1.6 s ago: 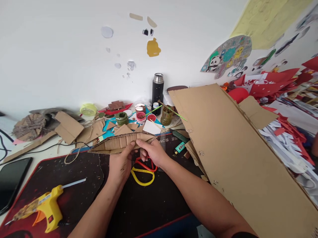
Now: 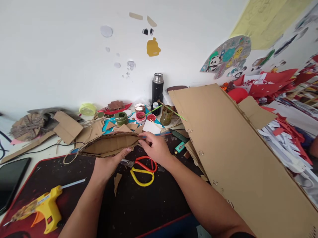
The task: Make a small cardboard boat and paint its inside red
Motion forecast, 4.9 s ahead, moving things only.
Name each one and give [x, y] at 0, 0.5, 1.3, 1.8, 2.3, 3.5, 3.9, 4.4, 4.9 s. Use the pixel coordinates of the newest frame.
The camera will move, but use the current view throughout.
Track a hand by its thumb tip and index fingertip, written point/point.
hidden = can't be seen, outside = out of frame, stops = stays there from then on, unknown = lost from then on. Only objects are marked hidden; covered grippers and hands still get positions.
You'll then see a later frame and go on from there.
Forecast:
small cardboard boat: [110, 144] [116, 146] [113, 143] [112, 139] [117, 143] [118, 147] [117, 146] [118, 147] [111, 146]
left hand: [131, 147]/[123, 141] [136, 152]/[129, 142] [132, 148]/[127, 146] [120, 140]/[120, 138] [101, 134]/[100, 133] [109, 140]/[104, 136] [101, 137]/[107, 134] [104, 137]/[107, 136] [97, 133]/[96, 132]
right hand: [139, 141]/[137, 137] [137, 145]/[134, 139] [135, 146]/[134, 141] [132, 146]/[132, 145] [132, 149]/[132, 149] [130, 151]/[132, 151] stops

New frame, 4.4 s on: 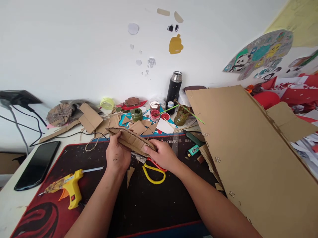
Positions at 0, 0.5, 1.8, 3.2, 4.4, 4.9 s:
small cardboard boat: [133, 141] [127, 140] [123, 135] [113, 133] [122, 137] [120, 138]
left hand: [121, 131]/[124, 130] [117, 127]/[115, 125] [141, 135]/[137, 130] [139, 133]/[132, 127] [149, 138]/[143, 131] [145, 138]/[140, 131]
right hand: [144, 148]/[144, 148] [143, 148]/[143, 147] [145, 142]/[146, 142] [148, 144]/[146, 139] [148, 144]/[148, 135] [148, 145]/[146, 136]

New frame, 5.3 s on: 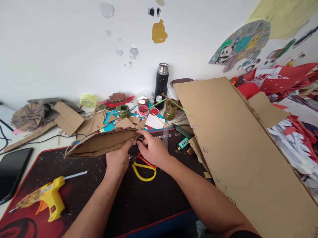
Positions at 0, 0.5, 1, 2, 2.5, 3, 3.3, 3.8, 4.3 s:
small cardboard boat: [103, 143] [95, 136] [92, 136] [102, 139] [104, 141] [106, 141] [104, 139] [100, 136] [99, 135]
left hand: [134, 136]/[127, 129] [130, 135]/[125, 129] [125, 131]/[119, 125] [127, 132]/[122, 126] [129, 133]/[126, 128] [129, 133]/[126, 127] [129, 132]/[126, 127] [129, 132]/[122, 125] [127, 132]/[123, 127]

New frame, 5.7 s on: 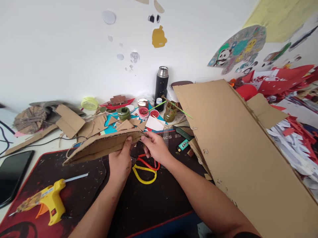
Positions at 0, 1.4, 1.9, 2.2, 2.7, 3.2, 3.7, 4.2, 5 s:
small cardboard boat: [105, 145] [119, 136] [121, 135] [121, 135] [122, 135] [123, 134] [125, 132] stops
left hand: [133, 135]/[128, 127] [114, 131]/[109, 127] [101, 134]/[101, 129] [97, 135]/[100, 135] [100, 137]/[100, 133] [102, 135]/[103, 133] [106, 131]/[106, 129] [101, 129]/[111, 128] [100, 129]/[114, 128]
right hand: [140, 136]/[138, 137] [147, 134]/[149, 139] [147, 134]/[149, 139] [147, 134]/[149, 139] [148, 133]/[149, 137] [149, 132]/[149, 135] [148, 128]/[151, 132] [150, 125]/[150, 132] [150, 125]/[148, 131]

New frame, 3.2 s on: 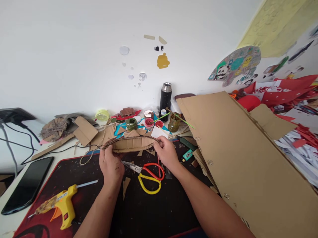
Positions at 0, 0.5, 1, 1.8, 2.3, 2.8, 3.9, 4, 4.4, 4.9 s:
small cardboard boat: [130, 143] [132, 141] [134, 141] [133, 140] [134, 140] [136, 140] [134, 138] [133, 138] [130, 137] [130, 138]
left hand: [112, 143]/[113, 142] [116, 140]/[116, 138] [112, 138]/[120, 138] [111, 138]/[122, 137] [113, 139]/[122, 140] [116, 139]/[124, 138] [124, 140]/[125, 141] [123, 140]/[124, 142] [120, 140]/[119, 143] [123, 141]/[120, 141]
right hand: [154, 141]/[154, 145] [153, 138]/[156, 142] [155, 135]/[155, 141] [155, 135]/[153, 140] [156, 134]/[155, 140] stops

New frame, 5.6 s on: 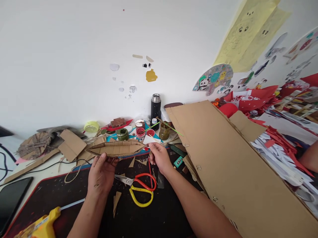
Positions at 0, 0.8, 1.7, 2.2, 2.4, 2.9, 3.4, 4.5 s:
small cardboard boat: [117, 148] [117, 146] [112, 148] [125, 155] [124, 157] [124, 158] [125, 156] [128, 152]
left hand: [106, 152]/[104, 155] [117, 153]/[116, 151] [112, 153]/[110, 153] [123, 155]/[124, 154] [120, 155]/[120, 156] [123, 152]/[124, 155] [125, 155]/[125, 159] [126, 153]/[128, 154]
right hand: [148, 143]/[147, 148] [141, 149]/[144, 155] [142, 148]/[142, 154] [134, 157]/[135, 161] [132, 161]/[132, 162] [132, 162]/[132, 164] [133, 158]/[135, 163] [137, 153]/[141, 165]

